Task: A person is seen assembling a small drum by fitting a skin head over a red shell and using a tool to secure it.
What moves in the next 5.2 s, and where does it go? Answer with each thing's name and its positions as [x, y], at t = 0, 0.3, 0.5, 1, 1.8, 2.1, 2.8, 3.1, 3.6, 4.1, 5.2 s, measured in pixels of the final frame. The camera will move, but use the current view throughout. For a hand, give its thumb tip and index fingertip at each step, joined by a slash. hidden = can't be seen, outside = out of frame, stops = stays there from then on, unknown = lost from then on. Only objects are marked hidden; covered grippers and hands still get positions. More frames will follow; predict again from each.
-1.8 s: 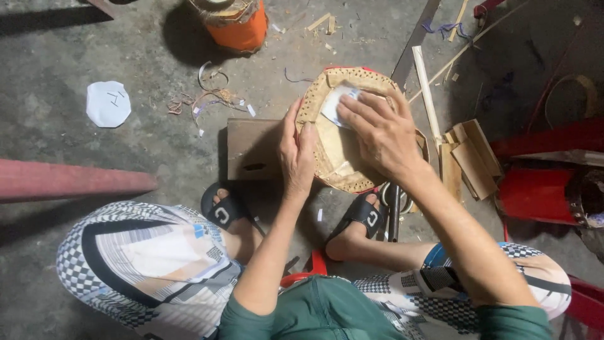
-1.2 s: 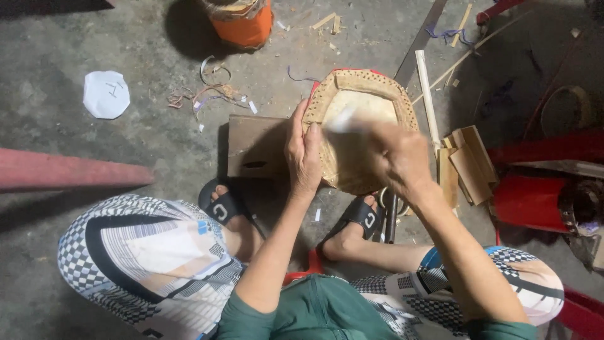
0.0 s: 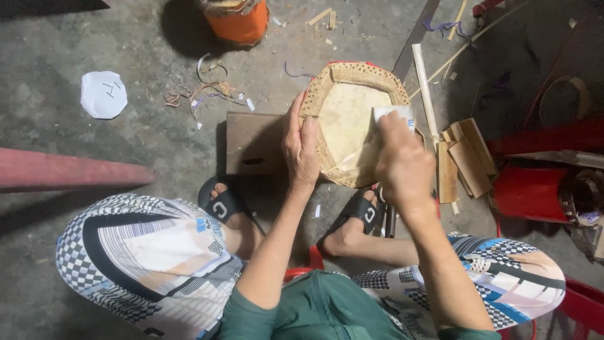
red drum with skin head: [355, 125] [356, 124] [357, 123] [358, 125] [355, 126] [357, 125] [357, 122] [357, 124] [347, 126] [356, 123] [334, 115]
white-backed sandpaper piece: [394, 116] [395, 117] [351, 142] [416, 81] [414, 123] [465, 77] [379, 152] [394, 133] [367, 65] [313, 102] [395, 172]
left hand: [308, 118]/[301, 94] [308, 118]/[301, 94] [306, 117]/[300, 94] [309, 118]/[302, 94] [306, 120]/[300, 97] [305, 120]/[300, 95] [306, 115]/[301, 93] [306, 116]/[300, 93] [308, 116]/[302, 91] [308, 113]/[304, 90] [285, 110]/[288, 87]
right hand: [389, 141]/[379, 118] [400, 147]/[383, 122] [370, 165]/[347, 152] [423, 108]/[402, 88] [450, 124]/[422, 108] [468, 113]/[467, 89] [386, 182]/[374, 165] [406, 169]/[388, 146] [356, 96]/[342, 73] [349, 132]/[317, 104] [389, 106]/[378, 101]

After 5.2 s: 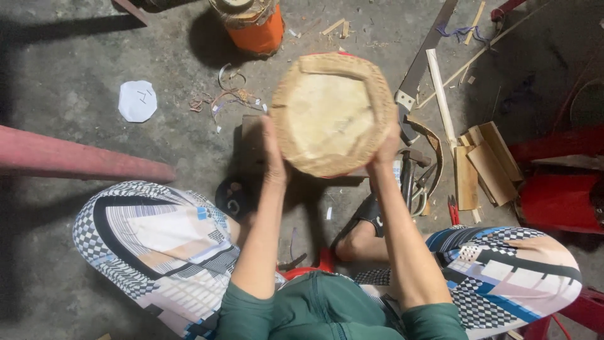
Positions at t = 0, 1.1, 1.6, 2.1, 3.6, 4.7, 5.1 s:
red drum with skin head: [332, 115] [315, 131] [320, 129] [321, 129] [307, 140] [312, 151] [309, 150]
left hand: [276, 107]/[286, 89] [265, 117]/[269, 104] [292, 112]/[274, 108] [298, 110]/[279, 105] [325, 113]/[308, 87] [349, 110]/[336, 82] [344, 107]/[331, 81]
right hand: [392, 106]/[381, 103] [354, 85]/[351, 82] [369, 103]/[347, 126] [370, 116]/[358, 130] [345, 158]/[317, 150] [472, 134]/[474, 130] outside

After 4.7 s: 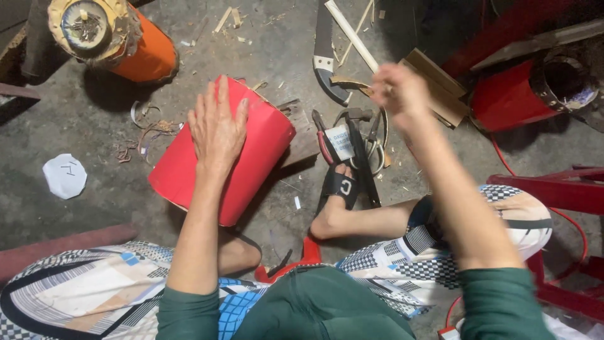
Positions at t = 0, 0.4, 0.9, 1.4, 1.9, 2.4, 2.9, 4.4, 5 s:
red drum with skin head: [231, 156] [227, 156] [230, 160] [206, 162] [215, 153] [223, 152] [230, 155] stops
perforated metal band: hidden [480, 275] [480, 275] [480, 275] [480, 275] [480, 275] [492, 206] [238, 69] [247, 88]
left hand: [246, 101]/[223, 80] [241, 101]/[220, 80] [243, 105]/[232, 76] [263, 115]/[241, 80] [263, 116]/[244, 76] [264, 114]/[239, 80] [234, 104]/[218, 73] [196, 74]/[203, 60] [211, 96]/[229, 76]
right hand: [380, 73]/[382, 68] [585, 68]/[569, 58] [365, 194]/[362, 187] [326, 204]/[320, 200] [334, 222]/[322, 204] [441, 258]/[466, 253] [477, 227]/[485, 247] [311, 132]/[306, 129] [302, 129]/[305, 118]

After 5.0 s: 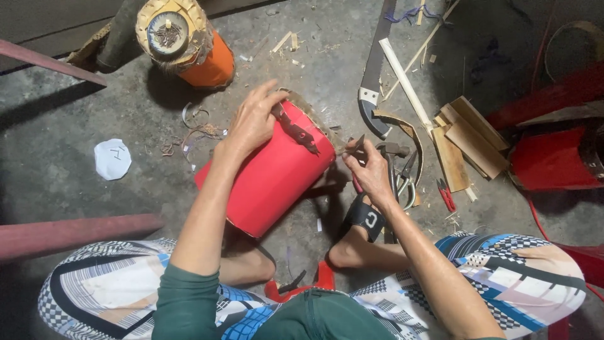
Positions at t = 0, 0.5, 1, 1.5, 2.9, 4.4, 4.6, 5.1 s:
red drum with skin head: [269, 168] [270, 170] [270, 169] [269, 175] [293, 134] [280, 147] stops
perforated metal band: [304, 111] [312, 126] [316, 126] [316, 126] [290, 59] [250, 76] [260, 87] [260, 90]
left hand: [268, 112]/[287, 96] [299, 115]/[301, 104] [317, 135]/[303, 110] [306, 126]/[301, 117] [258, 177]/[225, 118] [219, 132]/[217, 112] [219, 137]/[220, 118] [217, 138]/[221, 123]
right hand: [345, 156]/[349, 146] [335, 162]/[338, 151] [354, 162]/[349, 151] [359, 148]/[341, 146] [352, 128]/[366, 96] [337, 109]/[327, 88] [344, 114]/[334, 99] [346, 125]/[340, 110]

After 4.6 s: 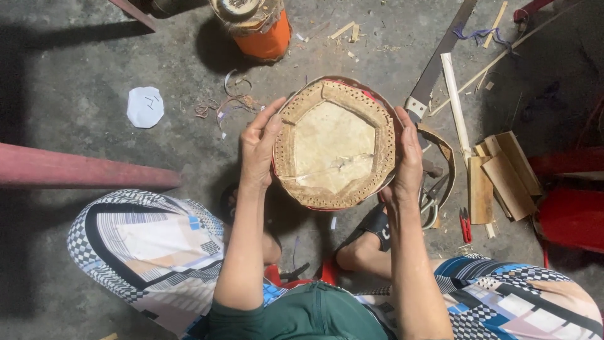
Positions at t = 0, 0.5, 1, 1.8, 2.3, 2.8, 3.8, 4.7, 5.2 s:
red drum with skin head: [335, 144] [332, 145] [335, 142] [336, 141] [336, 142] [334, 142] [336, 143] [341, 166] [350, 167]
perforated metal band: [340, 78] [336, 81] [369, 200] [364, 202] [353, 209] hidden hidden [320, 160] [352, 140]
left hand: [278, 118]/[281, 99] [275, 118]/[280, 103] [279, 116]/[282, 100] [280, 115]/[286, 99] [273, 113]/[282, 98] [255, 140]/[272, 111] [339, 218]/[263, 144] [365, 177]/[281, 117] [358, 154]/[316, 95]
right hand: [409, 126]/[398, 107] [403, 137]/[398, 120] [399, 139]/[399, 126] [398, 160]/[400, 137] [372, 178]/[405, 137] [383, 185]/[400, 141] [394, 183]/[404, 144] [405, 138]/[398, 121] [418, 136]/[408, 127]

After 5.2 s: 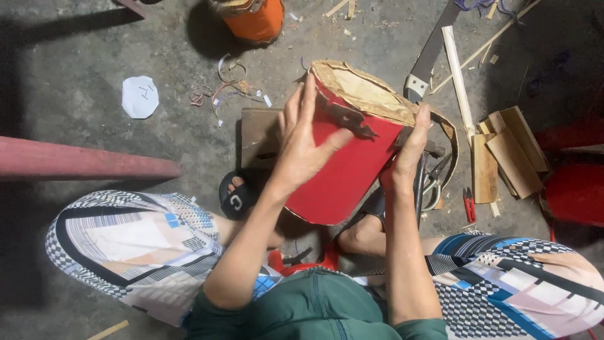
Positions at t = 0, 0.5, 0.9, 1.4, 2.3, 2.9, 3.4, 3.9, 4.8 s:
red drum with skin head: [347, 146] [345, 149] [364, 163] [351, 168] [353, 172] [344, 170] [333, 162] stops
perforated metal band: [349, 119] [356, 122] [397, 153] [368, 149] [359, 162] [349, 153] [339, 108] [336, 100] [342, 100]
left hand: [354, 131]/[309, 72] [326, 119]/[314, 77] [382, 173]/[385, 135] [369, 180]/[375, 152] [354, 169]/[345, 135] [347, 152]/[326, 119] [351, 115]/[320, 85] [346, 107]/[315, 84] [350, 104]/[345, 86]
right hand: [418, 111]/[408, 103] [428, 121]/[418, 111] [457, 148]/[440, 133] [436, 145]/[417, 134] [418, 133]/[404, 128] [410, 130]/[400, 130] [409, 122]/[401, 116] [380, 114]/[388, 117] [380, 113]/[377, 101]

